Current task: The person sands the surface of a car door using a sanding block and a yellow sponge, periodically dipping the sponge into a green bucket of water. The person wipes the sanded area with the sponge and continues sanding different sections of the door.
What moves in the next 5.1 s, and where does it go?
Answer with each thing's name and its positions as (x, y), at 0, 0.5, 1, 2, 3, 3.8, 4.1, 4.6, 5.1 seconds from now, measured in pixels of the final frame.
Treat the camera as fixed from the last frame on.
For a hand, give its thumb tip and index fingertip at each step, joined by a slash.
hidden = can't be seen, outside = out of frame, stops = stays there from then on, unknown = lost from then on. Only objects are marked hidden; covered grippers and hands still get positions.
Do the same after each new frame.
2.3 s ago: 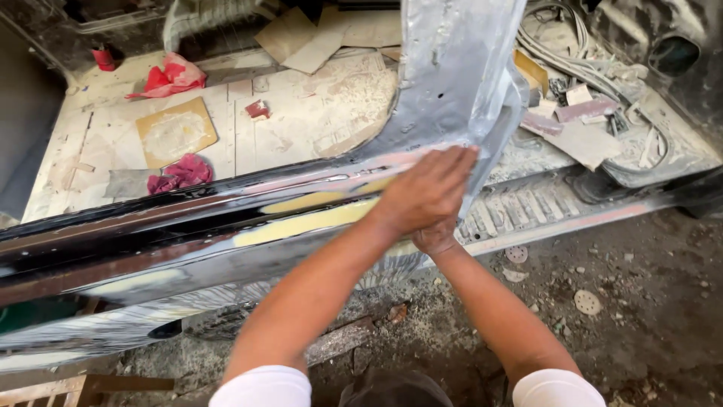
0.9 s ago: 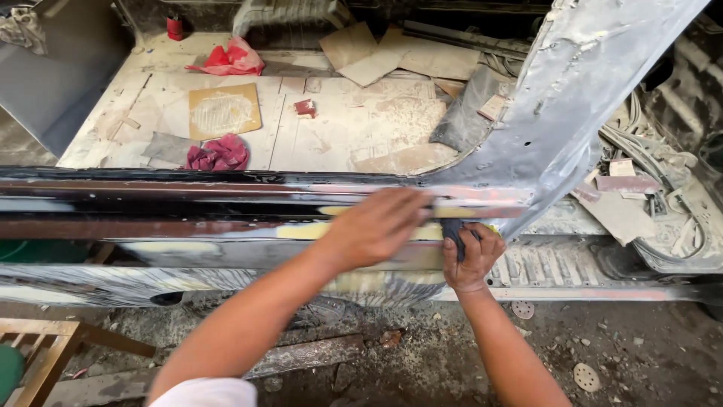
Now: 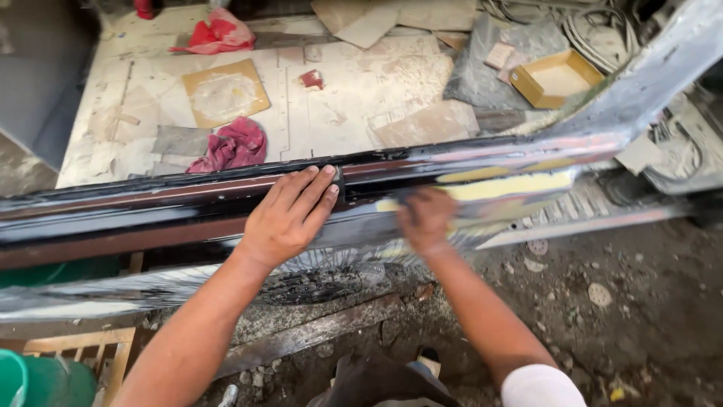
small dark sanding block: (336, 184) (255, 179) (249, 174) (559, 165) hidden (385, 179) (296, 196) (304, 194) (69, 222)
yellow and grey sponge cloth: (411, 210) (488, 179) (440, 148) (571, 175) (564, 181) (556, 185) (557, 186) (433, 170) (145, 205)
left hand: (320, 210)/(330, 186) (254, 189)/(256, 182) (250, 184)/(248, 182) (543, 186)/(559, 162) (565, 183)/(579, 155) (375, 201)/(382, 183) (291, 209)/(293, 195) (296, 216)/(299, 204) (80, 225)/(68, 222)
right hand: (401, 209)/(407, 200) (478, 177)/(486, 181) (429, 146)/(442, 149) (584, 171)/(583, 167) (549, 177)/(571, 173) (549, 180)/(564, 175) (551, 179)/(563, 177) (420, 174)/(434, 168) (154, 221)/(127, 213)

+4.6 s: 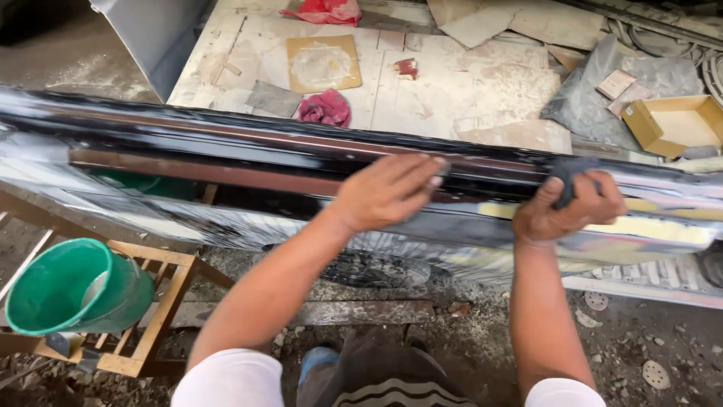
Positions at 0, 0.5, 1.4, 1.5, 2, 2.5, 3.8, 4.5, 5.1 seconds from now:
small dark sanding block: (437, 171) (224, 144) (228, 133) (242, 132) (91, 120) (56, 112) (122, 143) (156, 138) (272, 165)
yellow and grey sponge cloth: (572, 179) (281, 146) (386, 148) (379, 146) (346, 151) (155, 127) (332, 115) (346, 121) (333, 123)
left hand: (420, 191)/(430, 179) (231, 150)/(224, 144) (235, 158)/(229, 134) (237, 159)/(236, 134) (88, 143)/(88, 118) (59, 126)/(56, 118) (122, 153)/(122, 144) (144, 154)/(148, 136) (249, 180)/(255, 162)
right hand: (557, 179)/(571, 177) (282, 164)/(268, 149) (371, 150)/(387, 144) (363, 150)/(382, 144) (328, 141)/(353, 147) (143, 138)/(143, 132) (328, 118)/(349, 117) (340, 120)/(366, 119) (335, 121)/(357, 118)

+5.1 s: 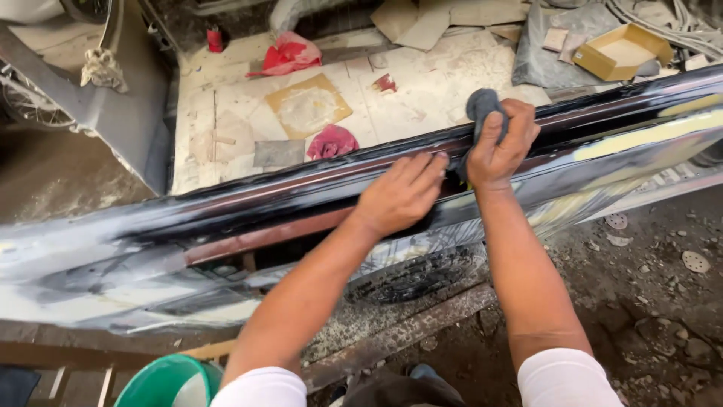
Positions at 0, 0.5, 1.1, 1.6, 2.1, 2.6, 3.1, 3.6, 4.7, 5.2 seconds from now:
small dark sanding block: (444, 170) (448, 167) (483, 154) (396, 180) (307, 206) (340, 191) (216, 238) (324, 245) (373, 215) (377, 201)
yellow and grey sponge cloth: (486, 114) (507, 109) (504, 116) (508, 117) (508, 116) (504, 113) (282, 199) (352, 266) (284, 206) (355, 222)
left hand: (420, 192)/(426, 173) (438, 182)/(444, 168) (466, 176)/(476, 153) (373, 197)/(381, 178) (301, 213)/(307, 202) (338, 204)/(337, 198) (238, 246)/(223, 239) (340, 261)/(324, 243) (298, 226)/(273, 218) (346, 235)/(344, 230)
right hand: (499, 109)/(504, 103) (514, 110)/(518, 105) (509, 116)/(515, 109) (517, 113)/(519, 109) (516, 113)/(518, 110) (507, 119)/(513, 108) (286, 221)/(273, 213) (334, 242)/(323, 227) (381, 215)/(385, 200) (388, 220)/(381, 202)

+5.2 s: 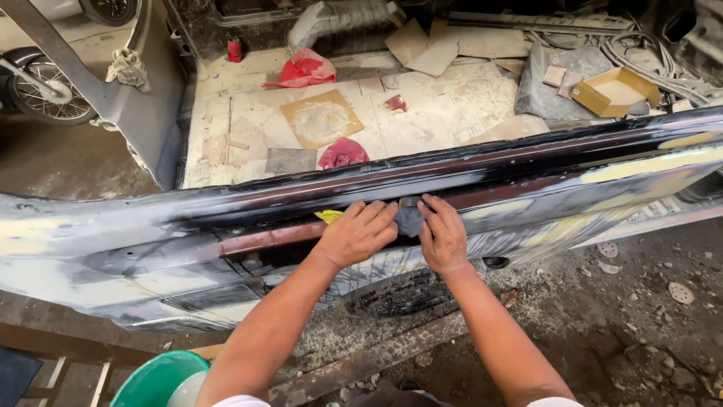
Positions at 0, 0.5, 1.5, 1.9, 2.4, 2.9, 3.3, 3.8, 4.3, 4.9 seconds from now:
small dark sanding block: (416, 203) (416, 206) (495, 189) (555, 182) (563, 186) (577, 178) (582, 180) (689, 205) (709, 210) (687, 190)
yellow and grey sponge cloth: (398, 220) (390, 216) (442, 206) (502, 186) (507, 188) (500, 187) (549, 186) (613, 172) (634, 166) hidden
left hand: (387, 232)/(388, 227) (385, 231)/(390, 210) (438, 220)/(457, 202) (510, 198)/(528, 181) (509, 201)/(523, 182) (504, 198)/(519, 181) (545, 201)/(561, 186) (658, 182)/(669, 166) (672, 179)/(687, 165) (668, 162)/(687, 140)
right hand: (424, 222)/(420, 204) (413, 223)/(422, 206) (487, 198)/(498, 191) (546, 183)/(555, 177) (569, 185)/(579, 178) (563, 180)/(579, 170) (568, 185)/(586, 172) (679, 205)/(695, 199) (704, 211)/(710, 207) (683, 193)/(687, 186)

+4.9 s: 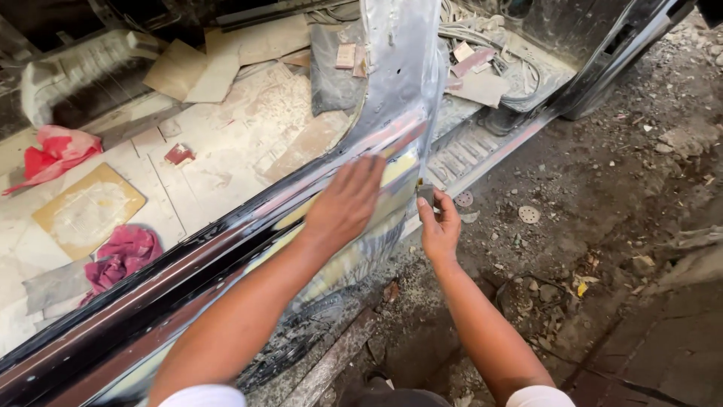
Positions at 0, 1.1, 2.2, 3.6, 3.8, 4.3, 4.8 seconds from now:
small dark sanding block: (426, 196) (359, 209) outside outside outside outside outside
yellow and grey sponge cloth: hidden (205, 253) outside outside outside outside outside
left hand: (366, 198)/(373, 167) (216, 278)/(211, 250) outside outside outside outside outside
right hand: (422, 202)/(427, 190) (352, 217)/(360, 198) outside outside outside outside outside

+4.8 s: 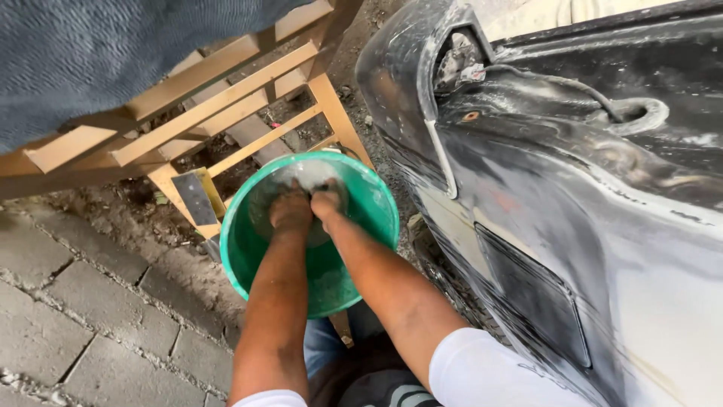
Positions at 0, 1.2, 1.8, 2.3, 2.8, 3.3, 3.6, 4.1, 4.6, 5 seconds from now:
small dark sanding block: (324, 188) hidden hidden (362, 188) (375, 202) (375, 199) (357, 198) (351, 199) hidden hidden
yellow and grey sponge cloth: (290, 190) (318, 182) (317, 206) (332, 222) (347, 205) (337, 213) (336, 228) (303, 204) (304, 194) (332, 234)
left hand: (305, 198)/(297, 187) (321, 203)/(311, 192) (315, 208)/(298, 189) (305, 204)/(321, 195) (329, 191)/(329, 178) (321, 204)/(330, 198) (324, 222)/(331, 218) (292, 208)/(279, 207) (324, 200)/(309, 198) (320, 232)/(326, 230)
right hand: (315, 185)/(325, 181) (320, 159)/(320, 155) (324, 174)/(314, 167) (373, 185)/(374, 165) (385, 197)/(376, 186) (380, 200)/(378, 190) (359, 203)/(363, 192) (341, 202)/(356, 189) (336, 186)/(357, 185) (348, 214)/(344, 214)

